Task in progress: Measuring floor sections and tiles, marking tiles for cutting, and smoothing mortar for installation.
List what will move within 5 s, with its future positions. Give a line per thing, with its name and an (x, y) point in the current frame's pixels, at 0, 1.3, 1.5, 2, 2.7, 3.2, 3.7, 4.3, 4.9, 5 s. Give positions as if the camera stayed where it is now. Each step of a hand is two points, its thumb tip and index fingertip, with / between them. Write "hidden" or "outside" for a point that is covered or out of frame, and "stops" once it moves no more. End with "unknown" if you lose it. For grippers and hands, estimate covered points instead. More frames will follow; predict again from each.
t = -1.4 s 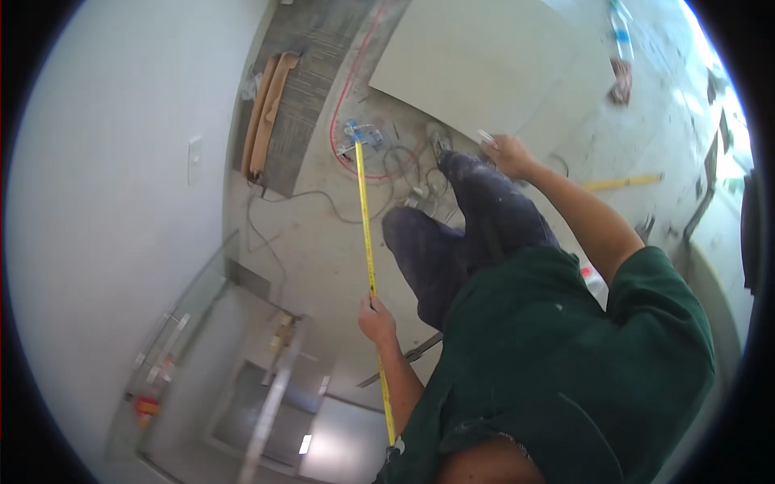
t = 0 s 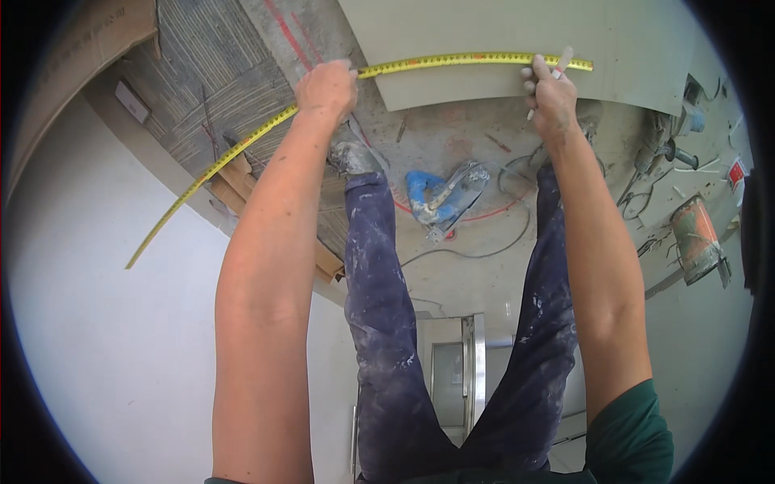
yellow measuring tape strip: (339, 82) (364, 75) (373, 73) (371, 72) (398, 120) (457, 264) (547, 309) (547, 324) (564, 254) (561, 229)
white marker pen with red end: (552, 80) (629, 117) (626, 111) (622, 106) (611, 149) (618, 190) (687, 216) (656, 178) (628, 97) (610, 73)
left hand: (354, 73)/(345, 76) (353, 75)/(348, 73) (354, 75)/(350, 74) (351, 73)/(346, 73) (368, 119)/(366, 116) (397, 276)/(393, 270) (538, 308)/(519, 295) (561, 304)/(559, 293) (591, 189)/(584, 183) (587, 171)/(579, 166)
right hand: (535, 56)/(531, 64) (627, 92)/(609, 84) (616, 86)/(610, 78) (610, 79)/(603, 72) (604, 129)/(598, 122) (606, 193)/(596, 202) (676, 214)/(672, 220) (643, 199)/(637, 201) (617, 117)/(619, 116) (612, 105)/(617, 107)

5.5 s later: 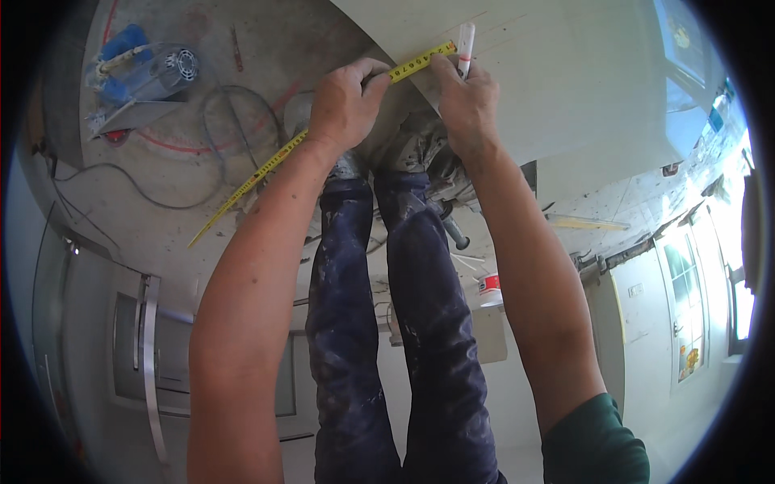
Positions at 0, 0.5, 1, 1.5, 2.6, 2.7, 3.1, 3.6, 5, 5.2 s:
yellow measuring tape strip: (317, 123) (316, 130) (316, 131) (319, 125) (325, 119) (324, 118) (321, 119) (332, 118) (283, 276) (307, 474)
white marker pen with red end: (465, 53) (508, 75) (495, 107) (487, 101) (497, 53) (495, 54) (513, 56) (519, 85) (442, 236) (390, 345)
left hand: (390, 77)/(386, 72) (393, 77)/(391, 71) (390, 76)/(392, 71) (389, 74)/(391, 70) (392, 75)/(390, 75) (392, 73)/(390, 73) (388, 72)/(390, 67) (393, 73)/(391, 68) (290, 231)/(281, 213) (372, 366)/(373, 336)
right hand: (434, 59)/(434, 69) (476, 57)/(460, 74) (468, 85)/(467, 67) (459, 78)/(459, 59) (468, 43)/(466, 48) (470, 41)/(468, 46) (508, 31)/(494, 43) (494, 61)/(490, 45) (454, 248)/(462, 235) (394, 361)/(398, 343)

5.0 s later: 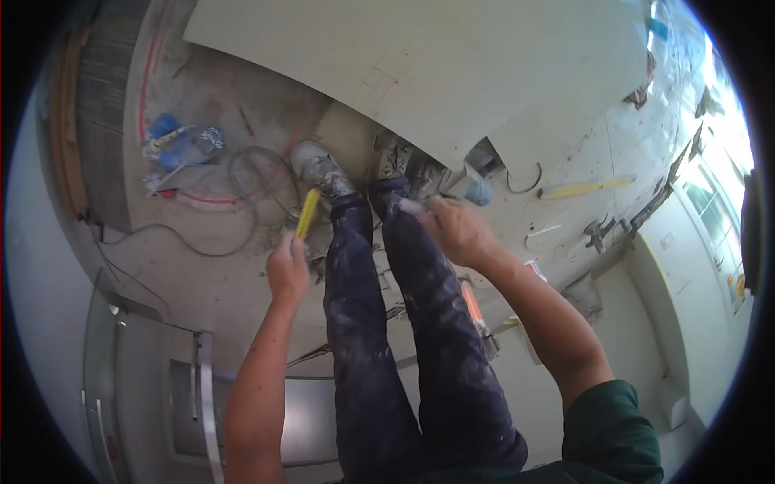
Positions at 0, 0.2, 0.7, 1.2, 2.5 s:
yellow measuring tape strip: (298, 240) (296, 325) stops
white marker pen with red end: (415, 209) (386, 291) (436, 317) (583, 324) (138, 232)
left hand: (308, 231)/(301, 221) (374, 308)/(369, 283) (393, 339)/(385, 321) (459, 354)/(448, 335) (145, 251)/(148, 252)
right hand: (425, 215)/(433, 206) (391, 302)/(394, 292) (438, 333)/(441, 324) (619, 302)/(603, 293) (440, 290)/(438, 276)

